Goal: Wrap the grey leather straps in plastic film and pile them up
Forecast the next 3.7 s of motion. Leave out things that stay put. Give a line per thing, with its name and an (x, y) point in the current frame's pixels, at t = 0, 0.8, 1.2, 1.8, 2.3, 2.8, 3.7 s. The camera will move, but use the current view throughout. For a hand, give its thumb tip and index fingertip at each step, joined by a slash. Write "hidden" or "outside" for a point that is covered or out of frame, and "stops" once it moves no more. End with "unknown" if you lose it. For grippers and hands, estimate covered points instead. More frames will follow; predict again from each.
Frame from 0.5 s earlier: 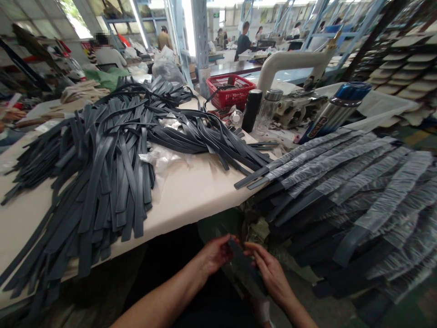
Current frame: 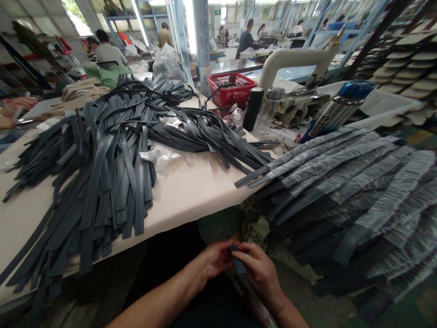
bunch of grey leather straps: (240, 264) (250, 283) (246, 242) (247, 248) (244, 238) stops
clear plastic film sleeve: (231, 248) (245, 278) (243, 264) (248, 269) (240, 267) (239, 265) hidden
left hand: (231, 240)/(236, 244) (231, 229)/(233, 231) (248, 262)/(249, 269) (243, 257)/(248, 247) (244, 239)/(248, 236) (242, 238)/(244, 232) (242, 248)/(248, 250)

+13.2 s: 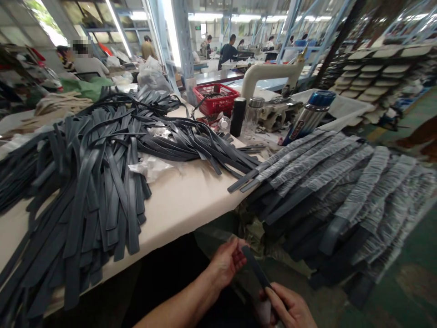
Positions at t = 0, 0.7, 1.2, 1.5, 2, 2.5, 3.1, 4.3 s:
bunch of grey leather straps: (259, 273) (249, 274) (241, 268) (237, 268) (233, 262) (243, 270) (241, 264) (232, 268)
clear plastic film sleeve: (236, 244) (219, 244) (215, 239) (214, 239) (220, 247) (223, 256) (224, 257) (213, 246)
left hand: (235, 237)/(242, 242) (222, 236)/(224, 239) (221, 233)/(222, 238) (222, 235)/(223, 239) (218, 236)/(222, 238) (229, 263)/(232, 271) (232, 267)/(233, 276) (218, 245)/(218, 249)
right hand: (266, 289)/(262, 303) (253, 284)/(257, 303) (244, 276)/(248, 292) (241, 277)/(246, 295) (239, 269)/(240, 286) (233, 253)/(229, 263) (225, 247)/(227, 257) (238, 270)/(248, 287)

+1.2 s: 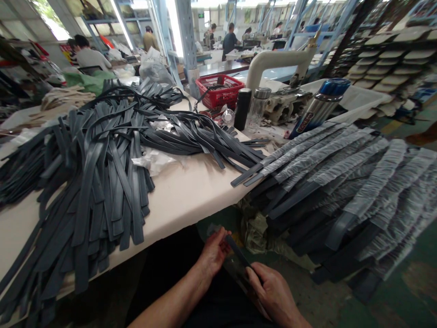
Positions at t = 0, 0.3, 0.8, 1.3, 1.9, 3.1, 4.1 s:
bunch of grey leather straps: (243, 261) (239, 260) (235, 255) (245, 263) (243, 257) (235, 260) (241, 259)
clear plastic film sleeve: (217, 232) (217, 232) (222, 240) (226, 248) (227, 249) (216, 239) (218, 239)
left hand: (223, 226)/(224, 232) (224, 228)/(225, 233) (220, 229)/(224, 231) (232, 255)/(234, 263) (234, 259)/(235, 267) (220, 238)/(220, 241) (229, 245)/(228, 247)
right hand: (246, 268)/(250, 283) (243, 269)/(247, 286) (241, 261)/(242, 277) (235, 245)/(232, 256) (227, 239)/(230, 249) (240, 262)/(250, 278) (249, 261)/(242, 247)

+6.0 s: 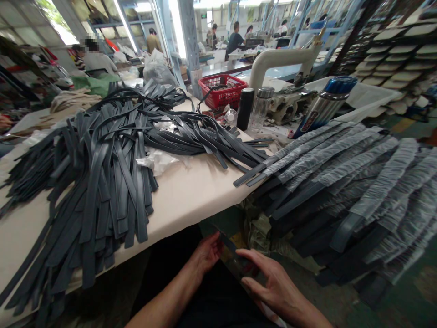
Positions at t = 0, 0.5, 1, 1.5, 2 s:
bunch of grey leather straps: (238, 260) (240, 260) (252, 276) (248, 266) (261, 277)
clear plastic film sleeve: (231, 255) (238, 263) (252, 278) (251, 274) (264, 295)
left hand: (220, 232)/(220, 234) (231, 245)/(233, 246) (230, 228)/(232, 229) (251, 253)/(252, 256) (260, 275)/(260, 258)
right hand: (245, 277)/(236, 254) (241, 249)/(231, 246) (281, 321)/outside (285, 308)/(279, 311) (267, 273)/(255, 275)

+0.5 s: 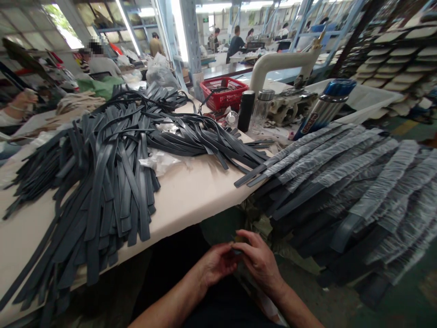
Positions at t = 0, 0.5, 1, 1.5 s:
bunch of grey leather straps: (240, 260) (252, 276) (248, 266) (260, 276)
clear plastic film sleeve: (238, 262) (252, 278) (251, 274) (263, 294)
left hand: (231, 245)/(233, 246) (230, 228)/(233, 230) (251, 253)/(252, 256) (260, 275)/(260, 258)
right hand: (241, 249)/(231, 246) (281, 320)/outside (284, 308)/(279, 312) (266, 271)/(254, 273)

